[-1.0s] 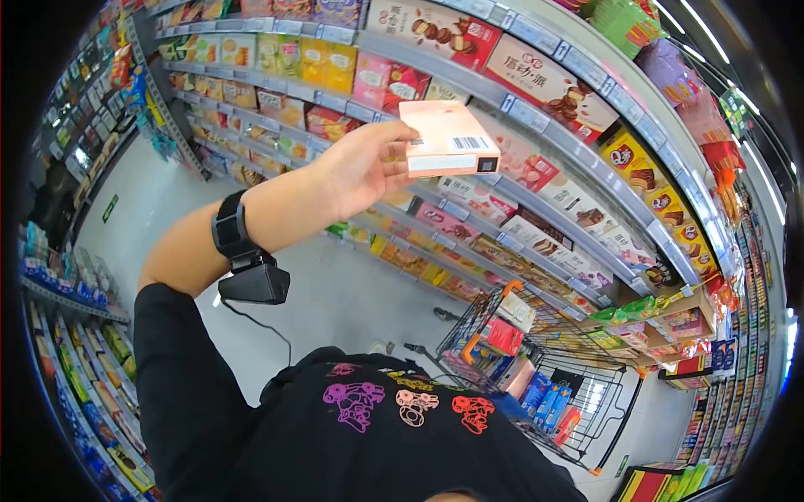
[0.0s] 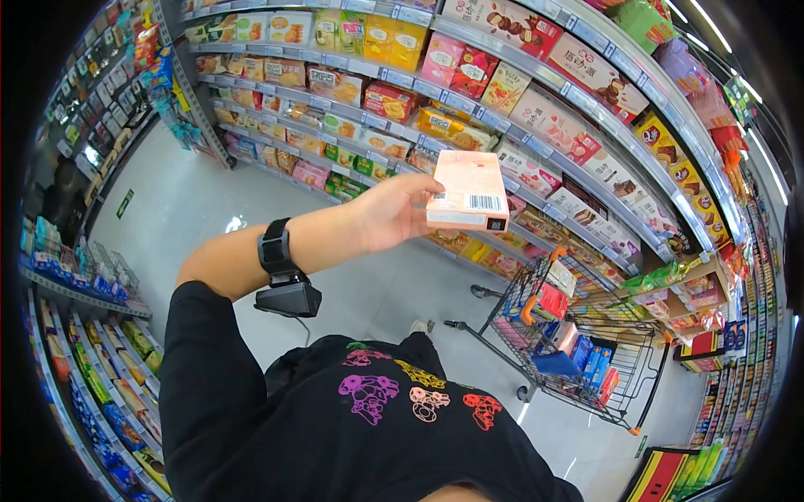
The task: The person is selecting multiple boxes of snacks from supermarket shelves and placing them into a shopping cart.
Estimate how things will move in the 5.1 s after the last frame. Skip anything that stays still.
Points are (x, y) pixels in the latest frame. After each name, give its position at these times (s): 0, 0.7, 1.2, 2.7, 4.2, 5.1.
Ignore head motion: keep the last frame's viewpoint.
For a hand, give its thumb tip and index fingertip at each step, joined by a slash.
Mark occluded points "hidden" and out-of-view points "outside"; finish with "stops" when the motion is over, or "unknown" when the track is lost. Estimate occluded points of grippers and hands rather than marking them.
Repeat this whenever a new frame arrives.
peach-colored Pocky box: (469, 191) (439, 209) (427, 220) (583, 431) (597, 350) (581, 337)
left hand: (439, 185)/(449, 187) (408, 207)/(424, 203) (394, 224)/(416, 215) (563, 451)/(578, 444) (589, 353)/(588, 343) (576, 345)/(574, 333)
right hand: (488, 382)/(485, 382) (482, 376)/(479, 377) (480, 376)/(478, 378) (593, 422)/(573, 406) (602, 356)/(604, 352) (581, 345)/(578, 346)

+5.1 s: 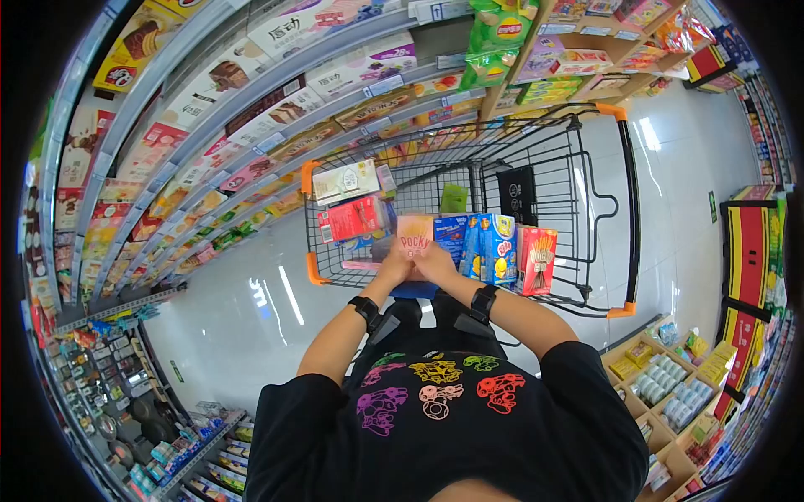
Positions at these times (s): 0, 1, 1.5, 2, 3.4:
peach-colored Pocky box: (415, 238) (380, 267) (380, 267) hidden hidden
left hand: (417, 252)/(408, 235) (209, 310)/(190, 297) (109, 315)/(103, 301) unknown
right hand: (415, 255)/(425, 248) (244, 301)/(243, 281) (90, 197)/(86, 186) unknown

